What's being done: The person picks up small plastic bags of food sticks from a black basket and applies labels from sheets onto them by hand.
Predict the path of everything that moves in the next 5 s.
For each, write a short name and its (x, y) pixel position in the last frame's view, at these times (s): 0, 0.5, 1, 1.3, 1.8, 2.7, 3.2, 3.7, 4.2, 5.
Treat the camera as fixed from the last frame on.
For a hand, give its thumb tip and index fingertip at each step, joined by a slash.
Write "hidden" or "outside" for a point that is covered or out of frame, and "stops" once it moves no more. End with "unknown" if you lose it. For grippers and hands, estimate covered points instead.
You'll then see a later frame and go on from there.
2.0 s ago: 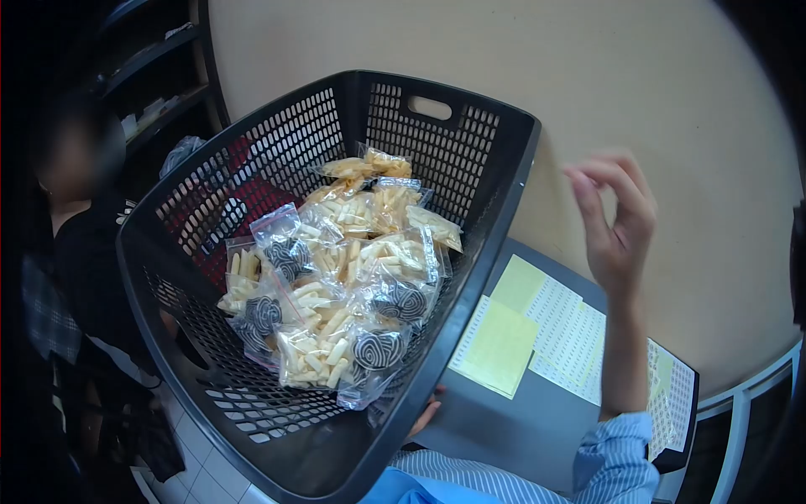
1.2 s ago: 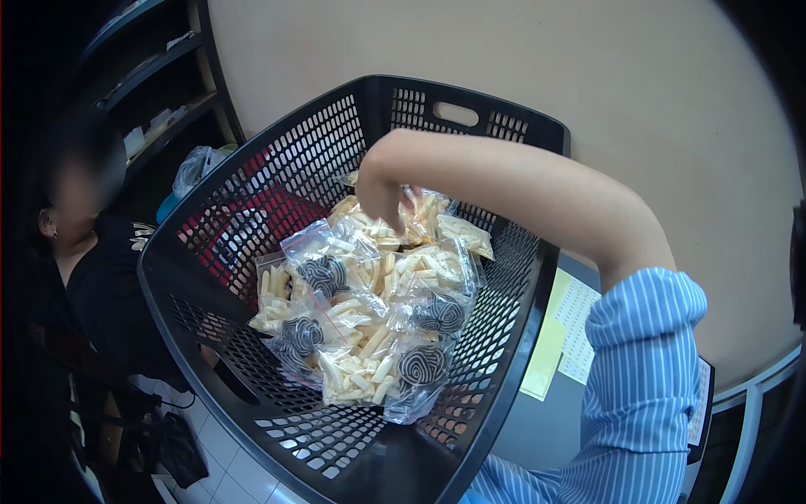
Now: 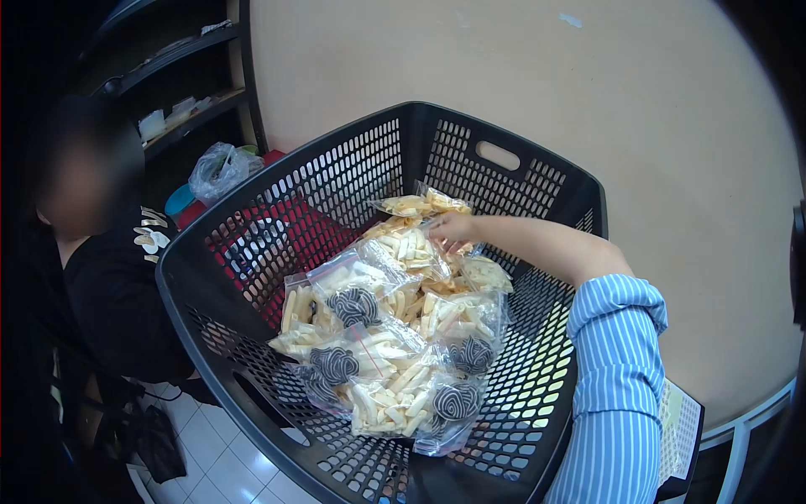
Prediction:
large black perforated plastic basket: (384, 309) (404, 318) (510, 341) stops
clear zip bag of yellow food sticks: (453, 258) (628, 138) (630, 432) (632, 438) (624, 441) (577, 456) (527, 444) (557, 454) stops
half-used yellow sheet of white labels: (558, 391) (558, 391) (558, 391) (558, 391) (558, 391) (558, 391) (550, 386) (577, 360) (634, 373) (575, 333)
mostly full yellow sheet of white labels: hidden hidden hidden hidden hidden hidden hidden (565, 393) (565, 393) (581, 401)
left hand: (444, 399)/(439, 394) (471, 425)/(468, 420) (583, 420)/(585, 401) (611, 417)/(609, 409) (598, 424)/(597, 408) (543, 442)/(545, 424) (504, 416)/(500, 405) (519, 398)/(499, 362) (509, 403)/(492, 363) (519, 438)/(488, 434)
right hand: (425, 240)/(428, 229) (689, 114)/(667, 95) (632, 413)/(627, 408) (619, 421)/(618, 415) (603, 425)/(602, 421) (575, 443)/(564, 434) (547, 381)/(568, 359) (586, 358)/(594, 345) (649, 354)/(649, 344) (572, 330)/(586, 316)

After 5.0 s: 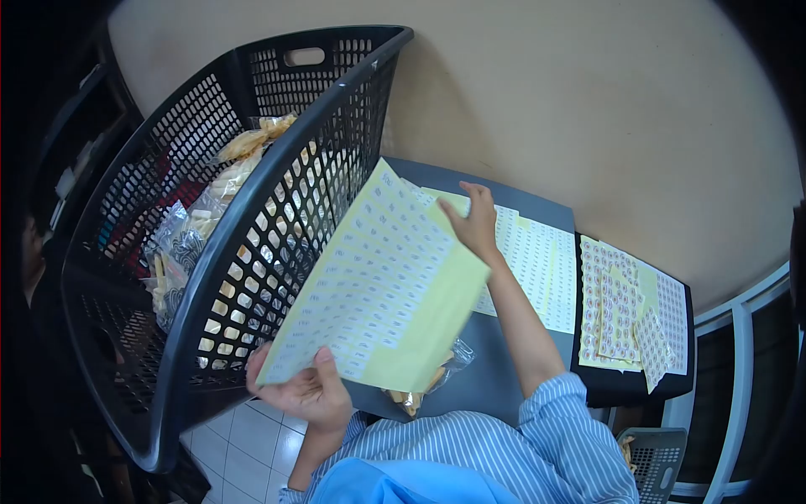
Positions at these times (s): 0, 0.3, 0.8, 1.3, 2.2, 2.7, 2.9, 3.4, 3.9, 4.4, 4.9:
clear zip bag of yellow food sticks: (424, 384) (424, 384) (424, 384) (424, 384) (424, 384) (419, 368) (447, 363) (463, 354) (483, 335) (492, 334) (466, 368)
half-used yellow sheet of white labels: (432, 205) (403, 203) stops
mostly full yellow sheet of white labels: (371, 286) (417, 250) (436, 271) (395, 303) (389, 303) (408, 240) (416, 266) stops
small white rectangular label: hidden hidden hidden (461, 321) (452, 324) (499, 322) (530, 325) (552, 282) (476, 325) (471, 323) (454, 333)
left hand: (320, 350)/(260, 345) (359, 302)/(309, 285) (454, 324)/(464, 306) (439, 342)/(449, 313) (441, 337)/(454, 320) (399, 272)/(404, 261) (373, 311)/(366, 295) (438, 323)/(445, 301) (483, 335)/(488, 306) (482, 340)/(490, 305) (454, 332)/(466, 332)
right hand: (442, 206)/(462, 187) (547, 296)/(511, 265) (517, 314)/(547, 287) (467, 327)/(476, 313) (455, 329)/(458, 320) (448, 367)/(498, 326) (476, 364)/(531, 330) (498, 335)/(551, 292) (485, 327)/(487, 325) (476, 324)/(488, 324) (475, 338)/(490, 332)

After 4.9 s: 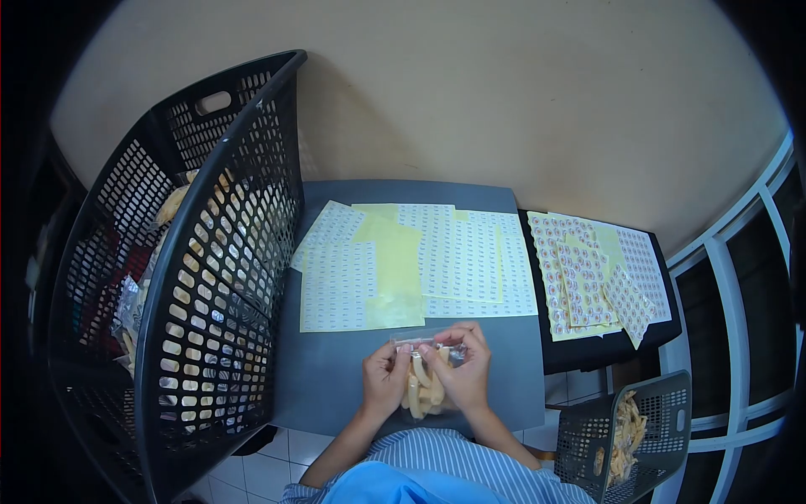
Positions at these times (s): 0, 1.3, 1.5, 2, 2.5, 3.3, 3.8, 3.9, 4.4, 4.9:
clear zip bag of yellow food sticks: (424, 379) (421, 367) (426, 362) (413, 364) (430, 362) (434, 371) (447, 329) (445, 330) (441, 333) (436, 331)
small white rectangular label: (404, 348) (382, 339) (382, 341) (371, 344) (383, 341) (390, 345) (406, 291) (407, 285) (411, 296) (404, 298)
round red and white logo sticker: hidden hidden hidden (588, 274) (586, 273) (584, 282) (502, 270) (510, 275) (515, 294) (507, 296)
left hand: (405, 347)/(417, 343) (365, 335)/(384, 335) (365, 333)/(388, 330) (356, 338)/(375, 332) (385, 341)/(390, 333) (392, 346)/(399, 338) (412, 296)/(419, 285) (412, 303)/(412, 284) (443, 339)/(432, 311) (439, 341)/(427, 312)
right hand: (425, 349)/(440, 339) (611, 300)/(613, 300) (601, 279)/(603, 277) (588, 274)/(590, 278) (587, 272)/(588, 278) (585, 278)/(586, 279) (454, 344)/(501, 280) (453, 341)/(500, 286) (446, 356)/(508, 304) (447, 351)/(500, 307)

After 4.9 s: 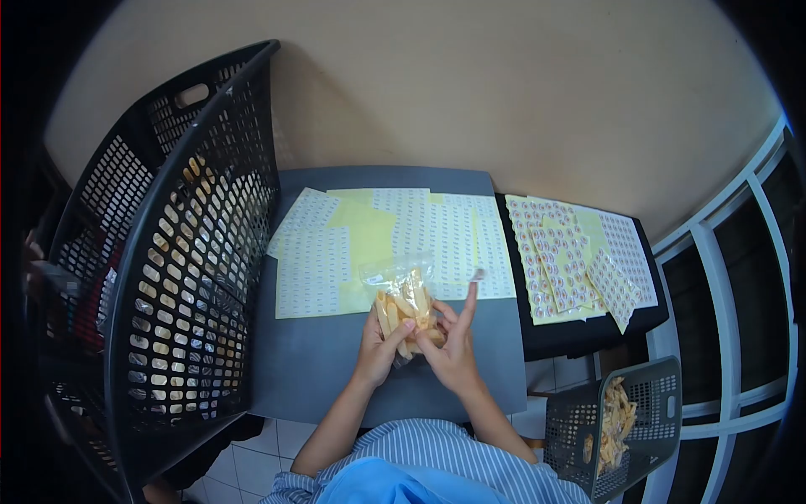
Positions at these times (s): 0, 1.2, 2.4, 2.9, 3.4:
clear zip bag of yellow food sticks: (404, 310) (396, 315) (470, 365) (597, 405) (617, 425)
small white rectangular label: (374, 278) (371, 285) (460, 335) hidden hidden
round red and white logo sticker: (479, 275) (405, 327) (465, 389) (601, 410) hidden
left hand: (410, 322)/(398, 293) (405, 335)/(392, 300) (470, 377)/(469, 349) (549, 414)/(557, 381) (412, 414)/(411, 399)
right hand: (418, 332)/(473, 286) (405, 323)/(409, 286) (477, 388)/(527, 352) (609, 411)/(622, 396) (625, 426)/(628, 441)

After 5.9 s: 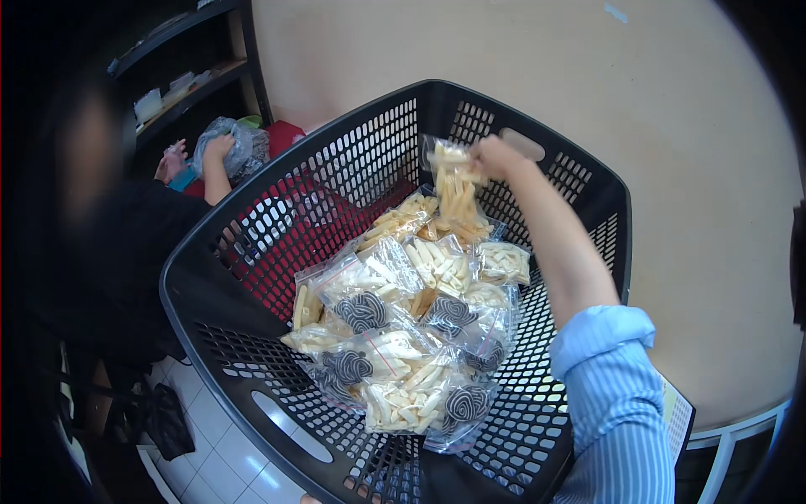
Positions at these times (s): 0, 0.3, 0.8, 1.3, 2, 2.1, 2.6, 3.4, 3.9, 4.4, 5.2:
large black perforated plastic basket: hidden (402, 307) (438, 303) stops
clear zip bag of yellow food sticks: hidden (495, 90) (656, 397) (544, 466) (575, 455) (575, 457) (582, 461) (581, 455) (585, 453) (587, 449) (591, 446)
clear zip bag of yellow food sticks: hidden (490, 35) (679, 364) (553, 424) (498, 412) stops

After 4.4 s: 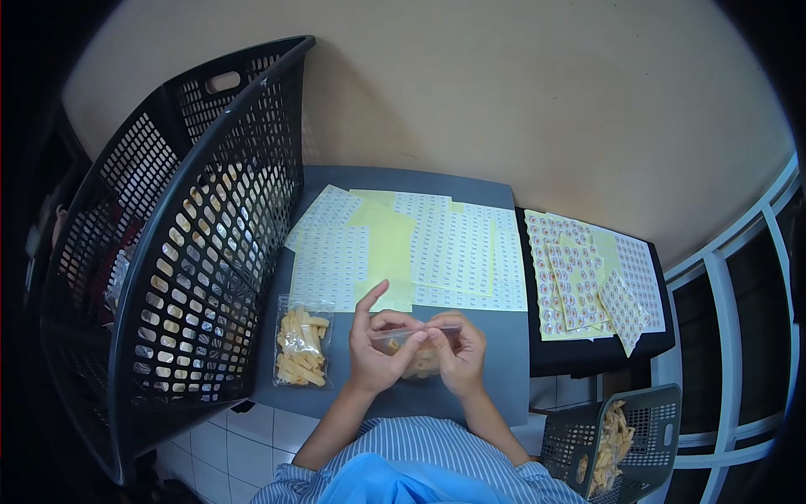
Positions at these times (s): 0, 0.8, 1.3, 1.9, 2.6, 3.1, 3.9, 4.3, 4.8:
clear zip bag of yellow food sticks: (417, 354) (428, 349) (432, 354) (435, 363) (422, 367) (425, 364) (427, 370) (416, 355) (408, 351)
left hand: (418, 332)/(383, 282) (430, 324)/(397, 281) (431, 330)/(405, 284) (414, 355)/(411, 355) (415, 366)/(414, 361) (412, 355)/(408, 354) (382, 329)/(375, 316) (374, 326)/(367, 305) (372, 329)/(370, 309)
right hand: (429, 329)/(430, 326) (451, 326)/(453, 319) (454, 327)/(453, 322) (465, 344)/(470, 332) (430, 366)/(432, 367) (433, 355)/(435, 354) (402, 326)/(405, 322) (396, 313)/(396, 289) (390, 259)/(405, 220)

